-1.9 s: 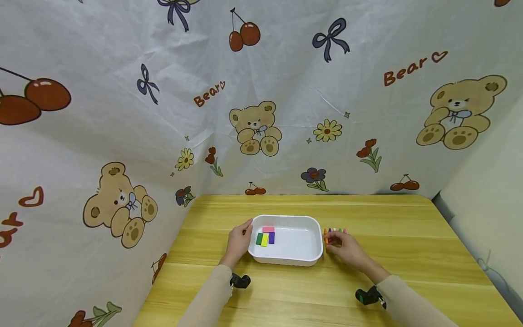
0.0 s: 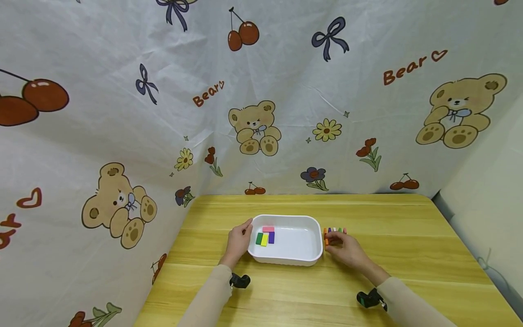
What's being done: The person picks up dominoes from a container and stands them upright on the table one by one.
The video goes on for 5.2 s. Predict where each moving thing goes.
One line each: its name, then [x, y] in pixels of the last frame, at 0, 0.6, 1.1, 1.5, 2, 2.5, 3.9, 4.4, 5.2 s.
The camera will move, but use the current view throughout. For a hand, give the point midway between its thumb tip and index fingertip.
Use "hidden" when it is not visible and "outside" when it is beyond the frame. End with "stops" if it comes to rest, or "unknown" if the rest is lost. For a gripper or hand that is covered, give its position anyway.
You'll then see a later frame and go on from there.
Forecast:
right hand: [329, 245] [332, 239] [329, 238] [321, 238] [312, 235] [300, 234] [280, 236] [277, 235] [275, 237]

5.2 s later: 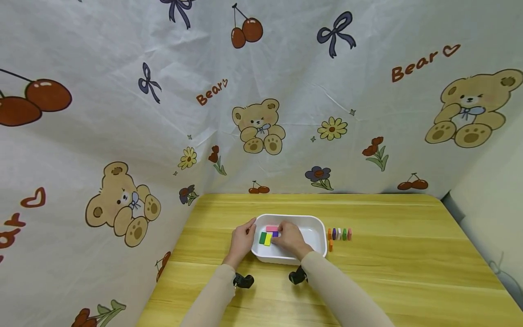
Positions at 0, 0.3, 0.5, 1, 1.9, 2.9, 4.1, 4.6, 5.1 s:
purple domino: [275, 235] [276, 235] [276, 235] [276, 234] [280, 236] [281, 238] [283, 236] [284, 238] [288, 237]
right hand: [278, 237] [278, 237] [279, 237] [279, 237] [286, 240] [283, 240] [284, 239] [286, 241] [291, 241]

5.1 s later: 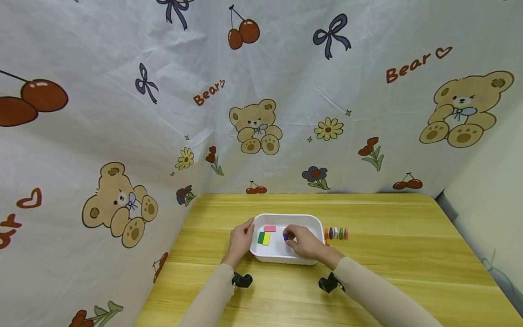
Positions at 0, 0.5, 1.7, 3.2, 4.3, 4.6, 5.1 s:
purple domino: [285, 237] [289, 239] [305, 237] [330, 235] [334, 241] stops
right hand: [288, 241] [291, 242] [307, 241] [332, 236] [337, 244] stops

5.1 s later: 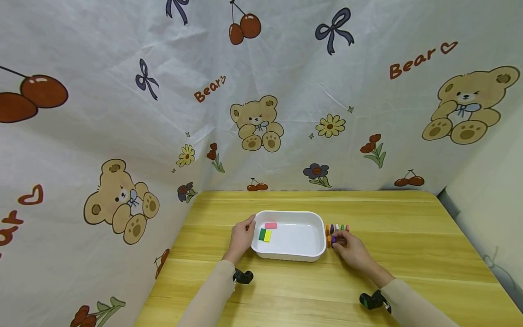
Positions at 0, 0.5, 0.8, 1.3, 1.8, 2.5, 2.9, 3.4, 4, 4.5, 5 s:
right hand: [337, 242] [338, 242] [338, 242] [338, 242] [341, 240] [326, 232] [314, 231] [304, 231] [296, 231] [289, 231] [282, 231]

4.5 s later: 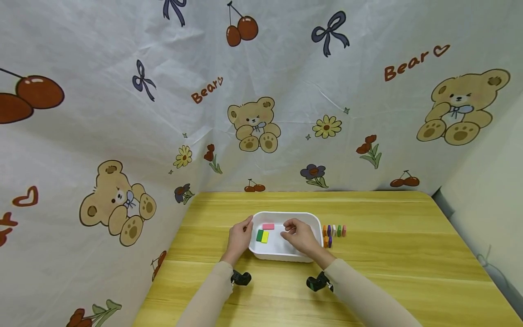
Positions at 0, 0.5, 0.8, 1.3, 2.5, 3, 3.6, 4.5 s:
right hand: [286, 232] [280, 231] [276, 233] [272, 236] [265, 239] [265, 238] [272, 240] [272, 240]

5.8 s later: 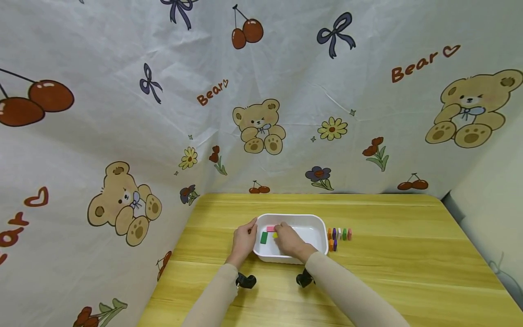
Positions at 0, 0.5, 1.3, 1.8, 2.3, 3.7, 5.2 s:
yellow domino: [275, 235] [278, 234] [281, 231] [284, 232] [296, 234] [317, 235] [337, 238]
right hand: [278, 235] [280, 236] [283, 233] [286, 235] [299, 237] [319, 239] [339, 239]

